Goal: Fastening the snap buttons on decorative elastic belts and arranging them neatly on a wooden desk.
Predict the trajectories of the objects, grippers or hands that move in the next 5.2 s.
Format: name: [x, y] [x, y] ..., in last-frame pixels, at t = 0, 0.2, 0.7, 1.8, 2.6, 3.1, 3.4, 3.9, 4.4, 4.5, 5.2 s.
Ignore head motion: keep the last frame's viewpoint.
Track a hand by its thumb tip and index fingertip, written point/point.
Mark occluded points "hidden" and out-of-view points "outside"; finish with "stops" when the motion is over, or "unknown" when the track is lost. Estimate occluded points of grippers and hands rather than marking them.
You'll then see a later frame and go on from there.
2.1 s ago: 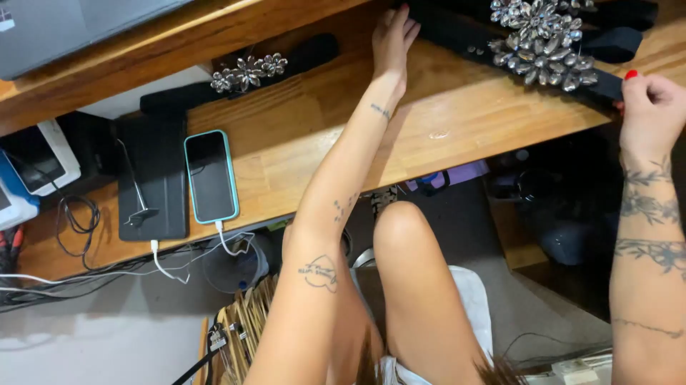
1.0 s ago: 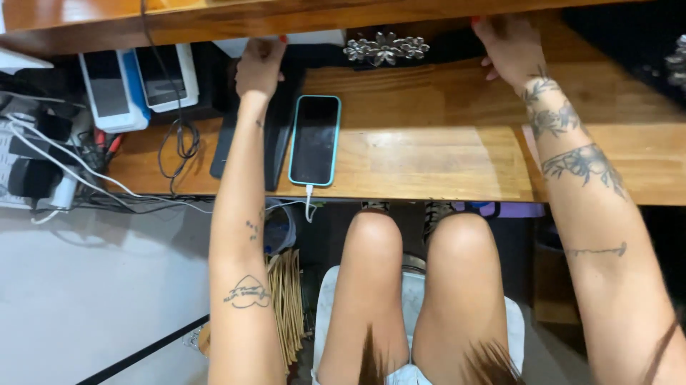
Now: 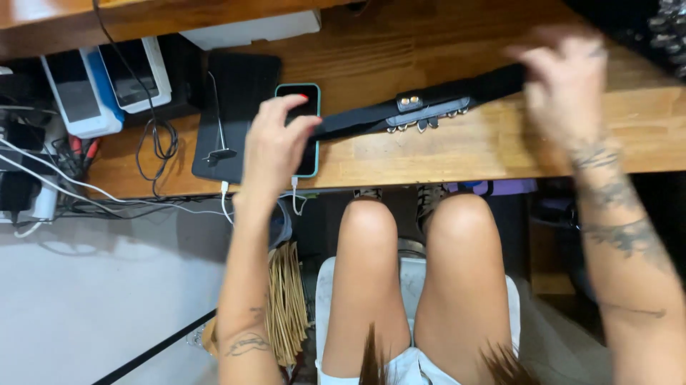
black elastic belt with silver crystal flowers: [427, 111] [406, 112] [420, 107] [437, 94] [409, 106] [412, 107] stops
left hand: [306, 124]/[318, 118] [385, 122]/[381, 102] [407, 41]/[412, 67] [439, 68]/[435, 81] [383, 58]/[394, 53] [380, 59]/[404, 53] [404, 64]/[408, 51] [400, 62]/[407, 60] [411, 64]/[410, 67] [412, 64]/[409, 67] [405, 66]/[407, 73]
right hand: [526, 80]/[504, 54] [413, 111]/[410, 81] [413, 64]/[405, 32] [449, 33]/[450, 27] [410, 42]/[420, 25] [405, 51]/[406, 38] [409, 54]/[409, 40] [408, 43]/[415, 11] [417, 48]/[416, 32] [418, 49]/[417, 38] [412, 48]/[414, 27]

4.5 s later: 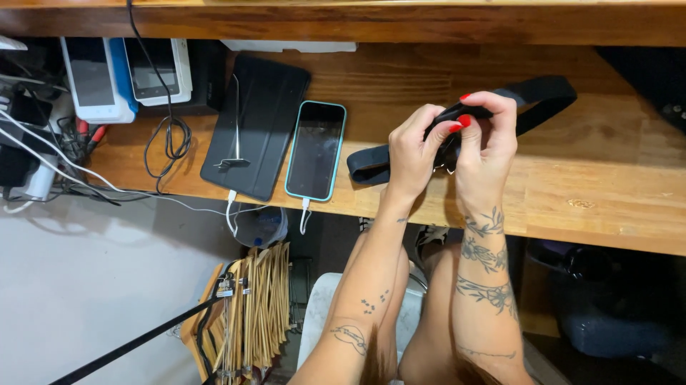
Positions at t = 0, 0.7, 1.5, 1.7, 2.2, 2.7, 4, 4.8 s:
black elastic belt with silver crystal flowers: [446, 150] [446, 151] [448, 152] [450, 151] [464, 150] [502, 178] outside [632, 202]
left hand: [458, 120]/[453, 119] [451, 122]/[449, 126] [455, 124]/[456, 136] [452, 124]/[453, 139] [463, 164]/[448, 169] [326, 179]/[282, 105] [631, 44]/[605, 63] [476, 157]/[474, 152]
right hand: [469, 108]/[470, 97] [465, 110]/[471, 88] [474, 114]/[477, 118] [474, 113]/[471, 110] [509, 128]/[481, 99] [574, 186]/[609, 105] outside outside

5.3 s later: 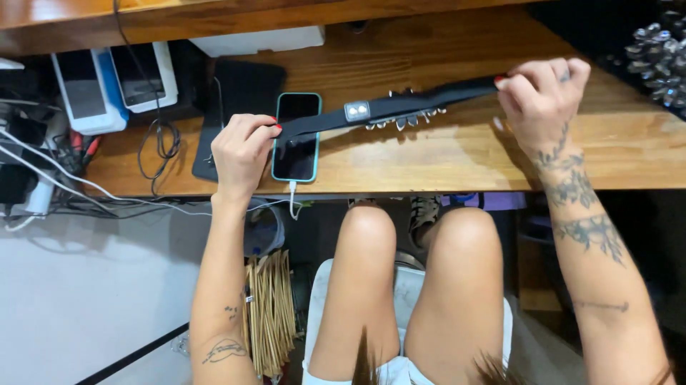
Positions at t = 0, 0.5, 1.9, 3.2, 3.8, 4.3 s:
black elastic belt with silver crystal flowers: [402, 110] [382, 115] [392, 91] [396, 101] [399, 96] [406, 90]
left hand: [272, 122]/[275, 134] [281, 164]/[293, 139] [378, 64]/[387, 92] [358, 69]/[369, 68] [385, 72]/[403, 73] [409, 75]/[413, 73]
right hand: [504, 71]/[512, 94] [466, 106]/[443, 71] [383, 78]/[392, 65] [485, 50]/[455, 39] [407, 70]/[405, 54] [413, 65]/[415, 47]

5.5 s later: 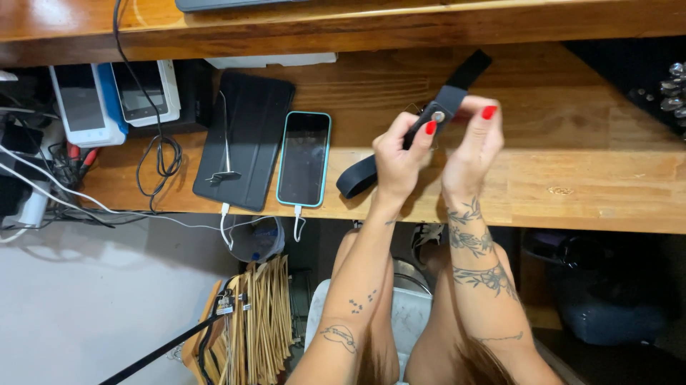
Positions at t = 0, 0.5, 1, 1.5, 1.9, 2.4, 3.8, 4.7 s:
black elastic belt with silver crystal flowers: [427, 128] [405, 153] [376, 167] [368, 100] [367, 89] [359, 90] stops
black elastic belt with dark gray crystals: [674, 101] [674, 101] [674, 101] [674, 101] [674, 101] [674, 101] [616, 216] [450, 181]
left hand: [432, 124]/[428, 137] [385, 196]/[354, 205] [175, 186]/[173, 142] [240, 118]/[240, 95] [257, 96]/[259, 89] [323, 144]/[326, 132] [418, 165]/[429, 174] [429, 166]/[426, 155]
right hand: [485, 107]/[457, 107] [450, 112]/[445, 133] [625, 159]/[576, 143] [469, 101]/[471, 82] [479, 85]/[480, 86] [503, 121]/[511, 99] unknown

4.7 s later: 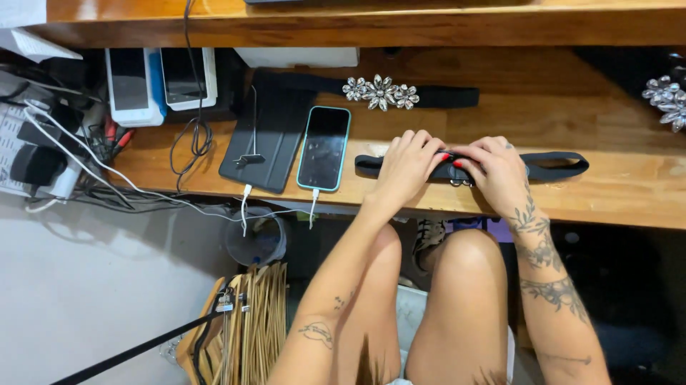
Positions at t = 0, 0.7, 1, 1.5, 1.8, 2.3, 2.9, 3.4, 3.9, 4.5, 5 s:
black elastic belt with dark gray crystals: [463, 171] [470, 162] [470, 158] [481, 155] stops
left hand: [445, 157]/[442, 147] [447, 108]/[444, 121] [450, 121]/[453, 127] [471, 139]/[469, 146] [447, 118]/[448, 125] [446, 113]/[447, 111] [440, 112]/[446, 106] [466, 126]/[459, 114] [473, 127]/[464, 112] [454, 120]/[453, 120] [462, 124]/[462, 115]
right hand: [459, 160]/[454, 151] [453, 111]/[452, 105] [464, 111]/[459, 111] [489, 111]/[473, 116] [522, 115]/[517, 108] [505, 112]/[505, 104] [458, 117]/[464, 109] [475, 115]/[479, 108] [483, 114]/[483, 107] [467, 111]/[477, 92] [475, 117]/[494, 105]

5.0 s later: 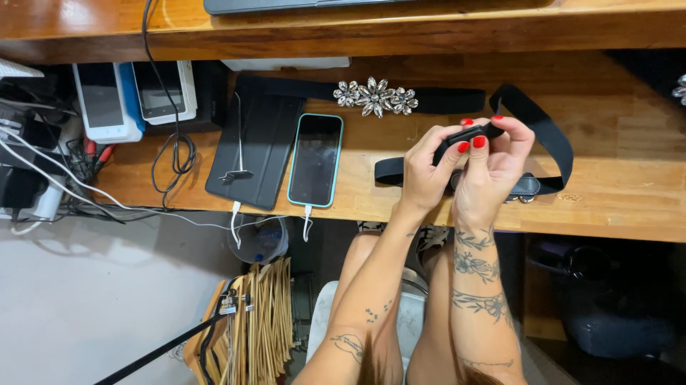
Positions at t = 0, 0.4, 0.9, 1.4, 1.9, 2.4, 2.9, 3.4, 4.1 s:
black elastic belt with dark gray crystals: [488, 180] [491, 180] [489, 180] [485, 180] [462, 180] [406, 178] [400, 119] [386, 123] [386, 123]
black elastic belt with clear crystal flowers: [681, 90] [681, 90] [681, 90] [681, 90] [681, 90] [681, 90] [681, 90] [681, 90] outside
left hand: [465, 141]/[466, 129] [465, 143]/[467, 134] [459, 139]/[464, 138] [466, 156]/[452, 168] [373, 246]/[381, 219] [266, 150]/[256, 132] [278, 122]/[282, 117] [260, 130]/[279, 133] [620, 33]/[598, 27]
right hand: [481, 133]/[502, 119] [484, 135]/[502, 133] [480, 130]/[496, 117] [491, 145]/[501, 113] [574, 149]/[603, 109] [501, 188]/[508, 199] [469, 115]/[472, 114] [648, 140]/[651, 142] outside

